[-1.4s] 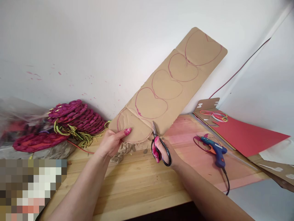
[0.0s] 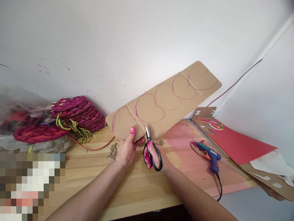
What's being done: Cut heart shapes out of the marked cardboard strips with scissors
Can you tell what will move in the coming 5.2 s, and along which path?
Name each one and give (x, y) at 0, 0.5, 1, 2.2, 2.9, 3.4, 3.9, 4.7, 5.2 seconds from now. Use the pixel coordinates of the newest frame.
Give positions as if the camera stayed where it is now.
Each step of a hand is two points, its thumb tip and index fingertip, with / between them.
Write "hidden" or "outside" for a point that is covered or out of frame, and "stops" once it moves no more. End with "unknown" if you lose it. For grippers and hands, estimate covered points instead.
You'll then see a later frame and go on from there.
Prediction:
cardboard strip marked with hearts: (166, 100) (167, 98) (158, 118) (155, 116) (153, 116) (155, 121) (154, 120) (159, 122) (159, 123)
black-handled scissors: (150, 145) (152, 144) (152, 147) (151, 140) (148, 136) (148, 141) (146, 140) (147, 140) (145, 138)
left hand: (136, 127)/(134, 124) (137, 128)/(135, 123) (136, 127)/(132, 118) (133, 124)/(129, 116) (132, 124)/(129, 116) (130, 123)/(126, 116) (129, 122)/(125, 115) (135, 125)/(129, 119) (134, 124)/(130, 121)
right hand: (149, 140)/(146, 157) (152, 139)/(148, 155) (152, 140)/(148, 158) (148, 128)/(147, 152) (146, 123)/(143, 147) (145, 131)/(145, 152) (141, 134)/(147, 152) (142, 130)/(146, 149) (139, 131)/(145, 148)

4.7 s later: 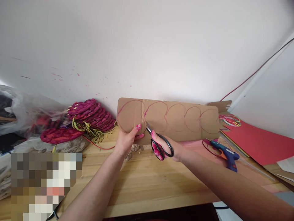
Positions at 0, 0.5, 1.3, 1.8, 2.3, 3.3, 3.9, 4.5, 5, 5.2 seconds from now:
cardboard strip marked with hearts: (168, 120) (168, 121) (168, 121) (169, 122) (170, 123) (163, 124) (163, 125) (163, 127) (161, 129) (161, 132)
black-handled scissors: (156, 139) (154, 137) (155, 139) (155, 135) (155, 136) (159, 146) (161, 147) (160, 153) (169, 173) (185, 163)
left hand: (143, 125)/(137, 119) (142, 124)/(137, 120) (142, 125)/(138, 120) (145, 127)/(140, 121) (146, 127)/(141, 120) (136, 122)/(135, 118) (135, 123)/(135, 118) (127, 122)/(136, 123) (133, 129)/(134, 120) (132, 128)/(134, 120)
right hand: (151, 130)/(155, 149) (147, 131)/(154, 147) (148, 136)/(157, 148) (149, 128)/(156, 146) (149, 132)/(158, 146) (158, 135)/(156, 157) (160, 134)/(158, 159) (159, 143)/(159, 165) (160, 166)/(160, 176) (172, 156)/(172, 161)

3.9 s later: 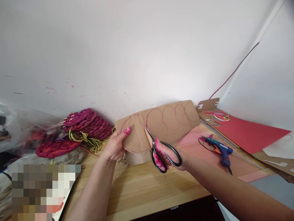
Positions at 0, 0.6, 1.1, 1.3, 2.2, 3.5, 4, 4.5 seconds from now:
cardboard strip marked with hearts: (158, 127) (158, 129) (156, 131) (157, 134) (118, 94) (83, 137) (89, 138) (91, 138)
black-handled scissors: (158, 148) (158, 154) (168, 171) (182, 160) (188, 97) (150, 145) stops
left hand: (132, 128)/(131, 123) (124, 128)/(133, 127) (130, 134)/(131, 125) (129, 132)/(131, 125) (134, 148)/(139, 149) (136, 131)/(141, 131) (141, 134)/(149, 135) unknown
right hand: (156, 136)/(157, 159) (156, 144)/(159, 165) (159, 166)/(160, 176) (169, 155)/(170, 161) (172, 111)/(178, 105) (143, 143)/(147, 153) (147, 141)/(150, 154) (144, 144)/(149, 154)

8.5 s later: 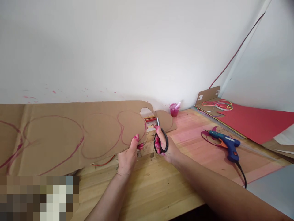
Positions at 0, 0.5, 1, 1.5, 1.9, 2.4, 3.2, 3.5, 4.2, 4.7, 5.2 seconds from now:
cardboard strip marked with hearts: (80, 136) (83, 110) (74, 111) (84, 107) (88, 107) (94, 100) (101, 109) (88, 94) (103, 100) (105, 103) (116, 106)
black-handled scissors: (159, 134) (164, 127) (155, 137) (158, 136) (157, 136) (158, 133) (154, 138) (152, 140) (156, 138) stops
left hand: (138, 134)/(138, 138) (139, 136)/(135, 131) (119, 127)/(105, 121) (125, 128)/(113, 121) (126, 128)/(115, 121) (128, 129)/(119, 119) (123, 128)/(119, 126) (120, 127)/(112, 123) (126, 130)/(121, 125) (125, 130)/(121, 124) (127, 134)/(124, 128)
right hand: (155, 127)/(156, 142) (151, 132)/(156, 134) (146, 138)/(155, 144) (149, 135)/(155, 144) (150, 135)/(157, 144) (153, 129)/(156, 145) (144, 140)/(154, 148) (149, 133)/(149, 151) (153, 129)/(152, 149) (148, 136)/(156, 149) (150, 135)/(157, 149)

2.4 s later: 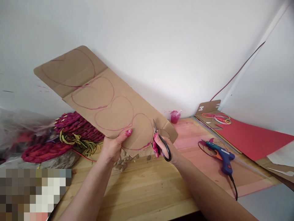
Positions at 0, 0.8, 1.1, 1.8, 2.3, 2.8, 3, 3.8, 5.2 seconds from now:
cardboard strip marked with hearts: (105, 101) (109, 109) (100, 95) (112, 102) (114, 105) (123, 108) (123, 108) (131, 112) (127, 111)
black-handled scissors: (158, 138) (154, 143) (151, 144) (156, 142) (155, 143) (157, 143) (157, 143) (156, 143) (153, 146)
left hand: (131, 130)/(123, 120) (127, 129)/(122, 127) (124, 128)/(117, 124) (129, 132)/(124, 126) (129, 132)/(124, 125) (130, 135)/(127, 129) (131, 135)/(128, 130) (130, 138)/(128, 130) (124, 136)/(124, 128)
right hand: (154, 134)/(155, 149) (144, 143)/(153, 152) (150, 137)/(148, 154) (154, 133)/(151, 152) (149, 139)/(154, 153) (151, 138)/(156, 153) (150, 141)/(158, 154) (149, 144)/(159, 155) (146, 146)/(156, 157)

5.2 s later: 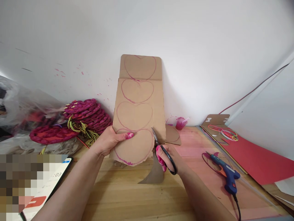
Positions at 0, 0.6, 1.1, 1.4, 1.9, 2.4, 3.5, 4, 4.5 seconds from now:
cardboard strip marked with hearts: (139, 109) (138, 109) (133, 114) (135, 115) (141, 108) (163, 99) (159, 96) (159, 104) (162, 104)
black-handled scissors: (160, 149) (161, 150) (161, 157) (163, 158) (164, 158) (159, 156) (166, 144) (172, 143) (174, 144)
left hand: (134, 134)/(132, 126) (134, 133)/(132, 126) (128, 127)/(127, 123) (130, 127)/(128, 124) (122, 120)/(127, 122) (146, 138)/(146, 133) (146, 139)/(143, 129) (143, 134)/(139, 128) (145, 136)/(141, 129)
right hand: (153, 148)/(161, 161) (151, 149)/(163, 160) (154, 148)/(155, 164) (157, 145)/(157, 166) (154, 147)/(156, 160) (153, 145)/(150, 156) (167, 138)/(159, 152) (169, 136)/(162, 152) (173, 136)/(164, 151)

